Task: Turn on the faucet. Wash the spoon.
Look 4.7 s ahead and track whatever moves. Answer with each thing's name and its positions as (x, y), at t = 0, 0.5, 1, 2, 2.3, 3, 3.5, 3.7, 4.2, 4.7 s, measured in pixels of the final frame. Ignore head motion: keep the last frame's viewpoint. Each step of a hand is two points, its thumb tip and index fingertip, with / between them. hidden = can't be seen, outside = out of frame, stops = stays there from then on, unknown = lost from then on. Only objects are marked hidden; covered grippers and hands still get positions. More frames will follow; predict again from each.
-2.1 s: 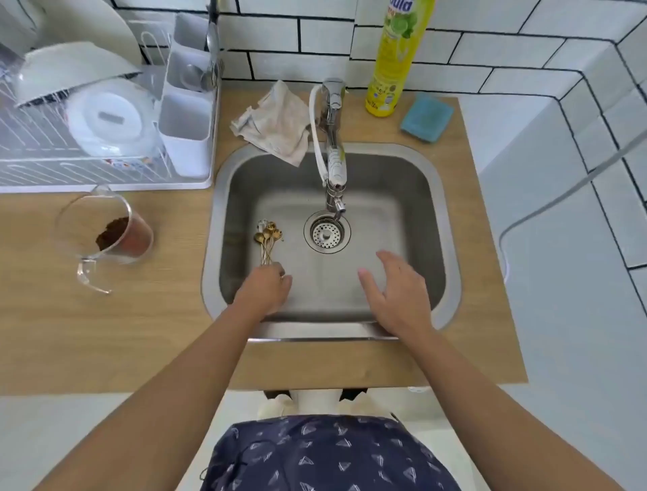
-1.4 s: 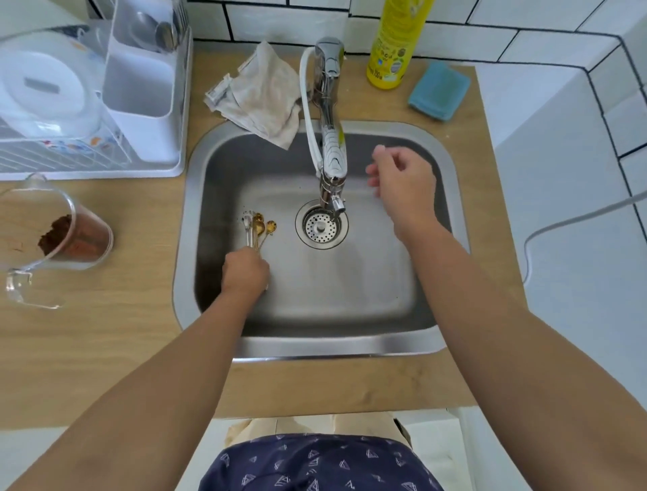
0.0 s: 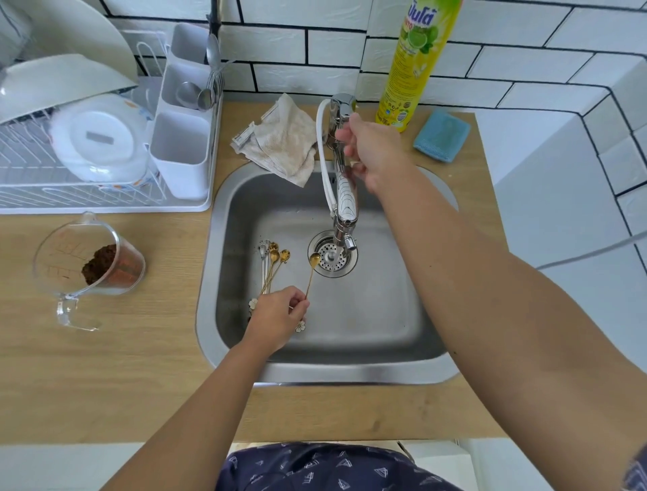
gold spoon with flower handle: (308, 288) (321, 294) (322, 296) (319, 290) (318, 291) (319, 296) (319, 293) (320, 294) (320, 291) (313, 286)
left hand: (305, 301)/(305, 303) (316, 305)/(317, 309) (318, 306)/(320, 314) (313, 298)/(319, 310) (318, 296)/(323, 312) (319, 300)/(325, 314) (315, 296)/(321, 311) (317, 297)/(322, 312) (316, 296)/(322, 308) (308, 295)/(307, 302)
right hand: (354, 118)/(343, 126) (326, 264)/(328, 256) (326, 264)/(322, 264) (323, 267)/(323, 261) (327, 262)/(323, 256) (322, 269)/(320, 261) (326, 266)/(322, 261) (329, 265)/(322, 261) (332, 261)/(323, 259) (324, 266)/(322, 254)

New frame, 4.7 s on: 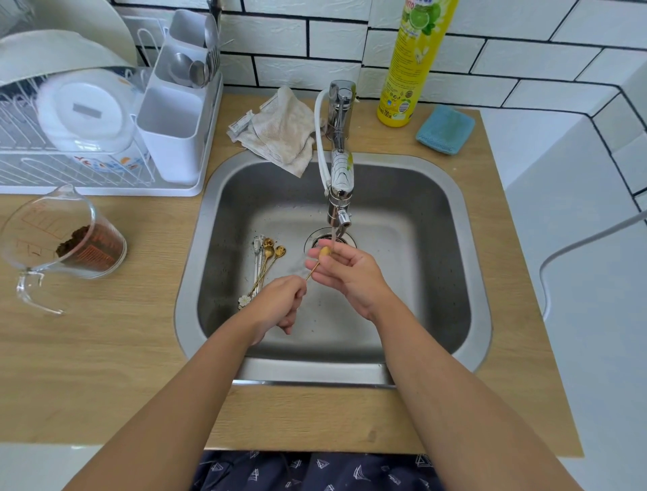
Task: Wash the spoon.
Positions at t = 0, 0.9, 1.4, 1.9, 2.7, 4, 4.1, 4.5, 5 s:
gold spoon with flower handle: (306, 276) (366, 249) (357, 251) (357, 252) (359, 249) (322, 267) (323, 266) (324, 265) (321, 270)
left hand: (301, 288)/(300, 295) (334, 260)/(343, 258) (330, 260)/(340, 259) (331, 254)/(338, 259) (329, 257)/(337, 265) (308, 275)/(308, 290) stops
right hand: (319, 257)/(317, 245) (388, 236)/(388, 230) (370, 238)/(377, 233) (374, 238)/(380, 234) (375, 238)/(387, 235) (334, 248)/(329, 250) (314, 270)/(312, 270) (310, 271)/(312, 267) (330, 258)/(333, 253)

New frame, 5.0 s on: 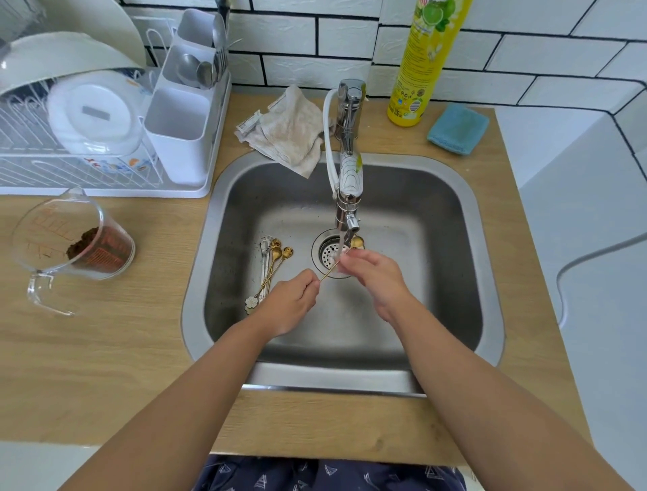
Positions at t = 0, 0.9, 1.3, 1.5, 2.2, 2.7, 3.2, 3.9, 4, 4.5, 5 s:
gold spoon with flower handle: (329, 272) (325, 275) (325, 279) (317, 286) (318, 287) (315, 279) (319, 283) (316, 277) (314, 280) stops
left hand: (316, 280)/(313, 296) (318, 279)/(318, 297) (318, 286)/(316, 304) (311, 291)/(309, 308) (312, 288)/(310, 308) (310, 285)/(304, 304) (319, 277)/(311, 303) (311, 274)/(303, 298) (312, 275)/(304, 301) stops
right hand: (337, 260)/(340, 255) (323, 270)/(323, 271) (339, 259)/(339, 260) (338, 261)/(331, 263) (337, 263)/(330, 266) (331, 264)/(327, 253) (335, 255)/(332, 265) (338, 258)/(332, 259) (330, 262)/(328, 257) (335, 263)/(330, 258) (333, 265)/(329, 264)

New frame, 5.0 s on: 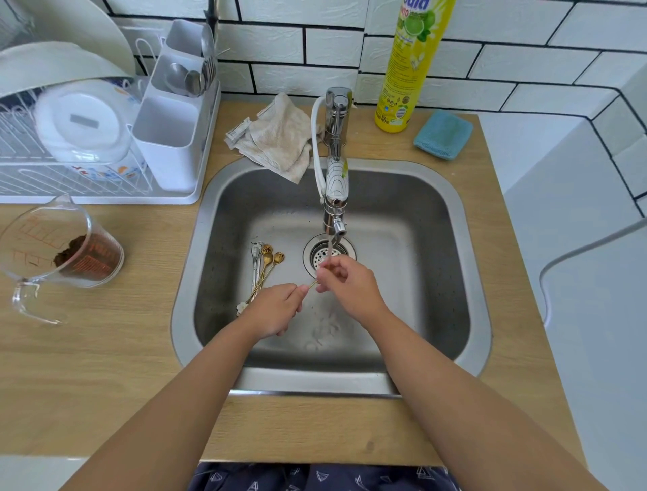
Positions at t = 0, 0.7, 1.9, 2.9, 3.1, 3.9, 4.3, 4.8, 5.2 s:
gold spoon with flower handle: (307, 288) (306, 285) (304, 285) (316, 273) (311, 285) (319, 275) (361, 252) (364, 269) (371, 272)
left hand: (304, 283)/(296, 309) (304, 275)/(293, 304) (305, 278)/(298, 301) (308, 278)/(307, 297) (301, 292)/(305, 301) (303, 286)/(305, 296) (333, 253)/(340, 259) (344, 287)/(338, 305) (261, 280)/(260, 272)
right hand: (323, 269)/(320, 268) (324, 265)/(322, 266) (325, 267)/(318, 263) (329, 261)/(339, 257) (315, 270)/(321, 263) (342, 256)/(336, 252) (372, 245)/(377, 238) (356, 243)/(342, 245) (358, 242)/(345, 251)

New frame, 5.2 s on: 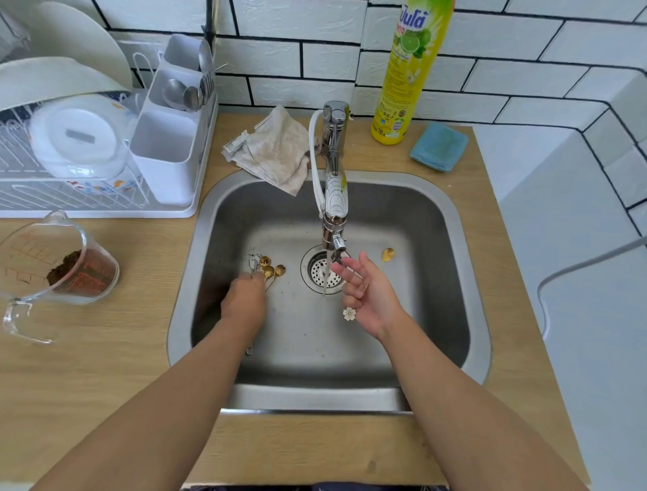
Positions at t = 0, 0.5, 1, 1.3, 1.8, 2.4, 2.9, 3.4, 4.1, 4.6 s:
gold spoon with flower handle: (369, 284) (371, 286) (355, 287) stops
pair of gold spoons: (265, 290) (275, 300) (300, 303) (303, 306) (305, 310) (302, 302) stops
left hand: (259, 293)/(257, 284) (271, 290)/(270, 292) (307, 311)/(312, 314) (306, 313)/(313, 320) (303, 312)/(311, 323) (302, 305)/(307, 319) (305, 301)/(306, 310) (303, 305)/(307, 316) (304, 306)/(310, 319) (311, 301)/(312, 316)
right hand: (356, 254)/(343, 263) (356, 256)/(342, 267) (314, 283)/(320, 271) (325, 279)/(317, 277) (314, 284)/(313, 273) (315, 285)/(313, 271) (321, 276)/(313, 285) (318, 285)/(314, 278) (321, 281)/(314, 281) (317, 277)/(319, 284)

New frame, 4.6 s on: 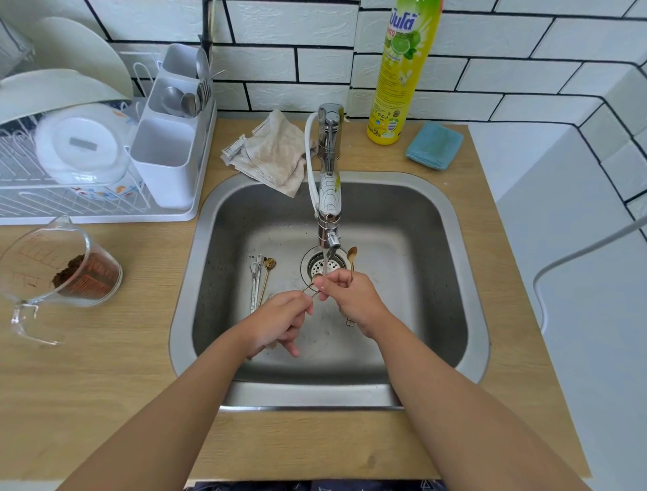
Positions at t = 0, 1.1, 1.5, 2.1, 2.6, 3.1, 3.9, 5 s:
gold spoon with flower handle: (351, 288) (352, 286) (352, 285) (351, 285) (384, 276) (369, 280) (371, 279) (346, 289)
pair of gold spoons: (302, 301) (302, 299) (301, 296) (300, 296) (354, 256) (339, 270) (341, 268) (321, 281)
left hand: (310, 300)/(311, 314) (305, 304)/(313, 316) (304, 303)/(311, 316) (295, 305)/(299, 319) (334, 266)/(339, 279) (320, 280)/(330, 286) (317, 277)/(330, 269) (311, 300)/(311, 305)
right hand: (315, 276)/(317, 283) (323, 269)/(317, 280) (328, 271)/(317, 271) (328, 269)/(317, 272) (353, 259)/(354, 256) (339, 266)/(335, 269) (341, 263)/(341, 268) (308, 289)/(310, 283)

